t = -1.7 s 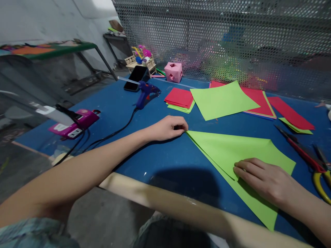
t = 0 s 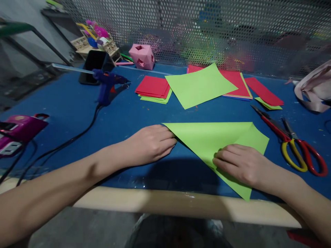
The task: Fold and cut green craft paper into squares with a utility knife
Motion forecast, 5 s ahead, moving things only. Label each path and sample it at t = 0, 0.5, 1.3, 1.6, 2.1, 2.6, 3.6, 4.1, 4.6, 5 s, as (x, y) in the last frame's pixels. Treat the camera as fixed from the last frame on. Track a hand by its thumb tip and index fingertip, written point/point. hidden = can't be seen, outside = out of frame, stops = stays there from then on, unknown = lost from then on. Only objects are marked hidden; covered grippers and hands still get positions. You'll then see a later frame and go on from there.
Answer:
left hand: (174, 145)/(174, 145) (170, 139)/(172, 142) (162, 122)/(164, 125) (163, 121)/(166, 125) (163, 120)/(167, 124) (164, 120)/(170, 119) (164, 119)/(167, 122) stops

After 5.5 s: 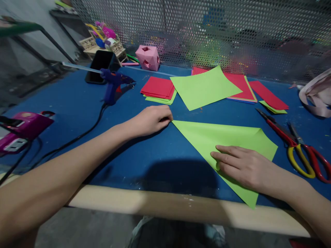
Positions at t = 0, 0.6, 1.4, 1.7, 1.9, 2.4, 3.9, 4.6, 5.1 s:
left hand: (169, 119)/(170, 123) (170, 119)/(170, 123) (169, 119)/(170, 123) (169, 119)/(170, 123) (170, 119)/(170, 123) (169, 119)/(170, 123) (204, 151)/(202, 149) (187, 131)/(180, 131) (174, 119)/(172, 123)

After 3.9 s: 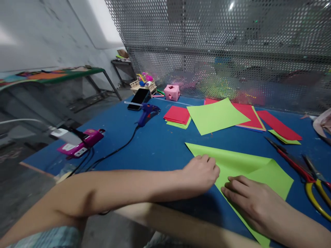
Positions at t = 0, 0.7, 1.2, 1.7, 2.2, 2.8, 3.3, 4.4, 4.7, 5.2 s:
left hand: (213, 175)/(211, 173) (198, 153)/(191, 153) (187, 142)/(184, 145) (193, 142)/(193, 144) (224, 210)/(215, 194) (222, 188)/(215, 188) (221, 189)/(215, 186) (221, 190)/(221, 180) (221, 189)/(219, 181) (220, 187)/(218, 181)
right hand: (237, 197)/(225, 199) (236, 197)/(223, 197) (235, 198)/(220, 194) (234, 198)/(220, 195) (234, 202)/(224, 200) (232, 184)/(229, 193) (211, 169)/(196, 160) (200, 150)/(192, 144) (200, 151)/(191, 146) (200, 152)/(191, 147)

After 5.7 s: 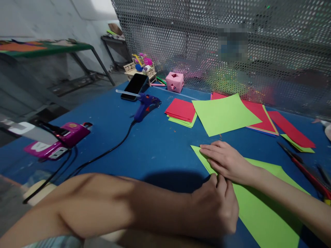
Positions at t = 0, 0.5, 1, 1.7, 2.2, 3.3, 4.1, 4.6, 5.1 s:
folded green paper sheet: (262, 189) (261, 190) (262, 191) (262, 191) (254, 191) (257, 196) stops
left hand: (232, 199)/(229, 192) (227, 200)/(213, 167) (225, 200)/(211, 164) (225, 200)/(210, 165) (220, 197)/(206, 167) (221, 196)/(208, 171) (220, 195)/(207, 171) (222, 197)/(215, 169) (222, 195)/(215, 170)
right hand: (209, 159)/(198, 152) (208, 161)/(198, 152) (205, 158)/(194, 150) (200, 152)/(190, 147) (205, 156)/(198, 151) (228, 164)/(214, 155) (226, 166)/(213, 156) (222, 161)/(208, 154) (206, 158)/(199, 149)

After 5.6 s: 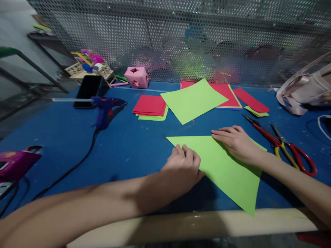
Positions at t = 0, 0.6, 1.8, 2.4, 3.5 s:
folded green paper sheet: (229, 162) (228, 161) (227, 160) (226, 161) (222, 157)
left hand: (200, 172)/(191, 153) (198, 171)/(191, 153) (199, 155)/(202, 152) (195, 155)/(193, 140) (190, 156)/(185, 138)
right hand: (222, 140)/(211, 137) (252, 140)/(241, 137) (212, 155)/(200, 150) (218, 152)/(225, 134) (225, 146)/(231, 129)

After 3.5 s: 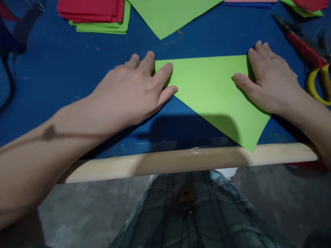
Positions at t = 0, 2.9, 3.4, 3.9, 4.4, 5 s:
folded green paper sheet: (225, 91) (223, 100) stops
right hand: (232, 75)/(247, 48) (239, 93)/(240, 63) (232, 87)/(230, 68) (232, 74)/(232, 58) (237, 70)/(238, 57) (252, 67)/(257, 61)

